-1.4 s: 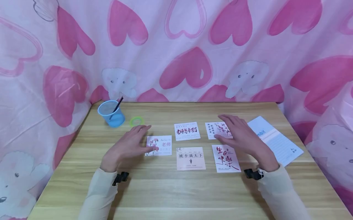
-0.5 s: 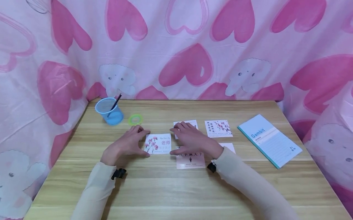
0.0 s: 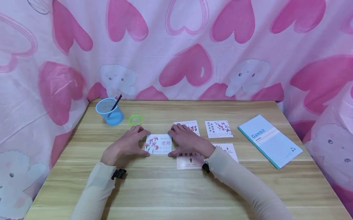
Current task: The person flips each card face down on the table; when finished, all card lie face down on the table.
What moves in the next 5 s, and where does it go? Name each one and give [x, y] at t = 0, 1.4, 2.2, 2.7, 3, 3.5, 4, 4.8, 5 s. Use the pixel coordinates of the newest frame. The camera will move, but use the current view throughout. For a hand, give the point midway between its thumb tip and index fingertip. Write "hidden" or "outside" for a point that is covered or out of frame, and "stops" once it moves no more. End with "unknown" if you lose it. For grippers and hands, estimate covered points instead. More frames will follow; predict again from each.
white card with pink flowers: [158, 144] [156, 134] [156, 136] [157, 141] stops
left hand: [151, 145] [161, 136] [152, 134] [154, 141] [154, 141] [177, 152] [182, 158] [185, 157] [188, 157]
right hand: [168, 146] [163, 132] [163, 139] [165, 141] [172, 139] [189, 144] [201, 156] stops

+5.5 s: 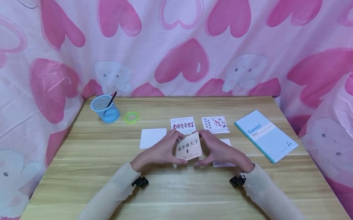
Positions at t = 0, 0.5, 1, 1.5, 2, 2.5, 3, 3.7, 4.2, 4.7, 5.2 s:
cream card with black characters: [189, 147] [196, 145] [194, 146] [187, 149] [187, 153] stops
left hand: [186, 152] [195, 150] [197, 148] [182, 150] [180, 155] [180, 155] [181, 149] [175, 127] [176, 128] [178, 128] [179, 127]
right hand: [195, 150] [191, 155] [189, 155] [195, 153] [196, 154] [196, 154] [196, 147] [192, 126] stops

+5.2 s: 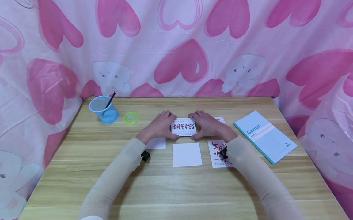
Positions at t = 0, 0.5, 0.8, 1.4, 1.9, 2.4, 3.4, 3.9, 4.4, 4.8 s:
white card with a row of red calligraphy: [184, 126] [184, 126] [183, 120] [186, 119] [183, 122] [183, 127] stops
left hand: [178, 128] [183, 127] [182, 124] [187, 123] [181, 123] [176, 128] [177, 129] [200, 125] [209, 127] [210, 127]
right hand: [190, 127] [189, 126] [190, 121] [184, 123] [188, 127] [189, 128] [190, 127] [220, 126] stops

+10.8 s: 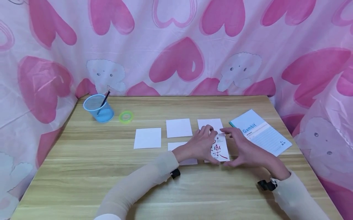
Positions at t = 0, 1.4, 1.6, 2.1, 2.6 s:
left hand: [220, 149] [226, 142] [219, 141] [209, 150] [209, 154]

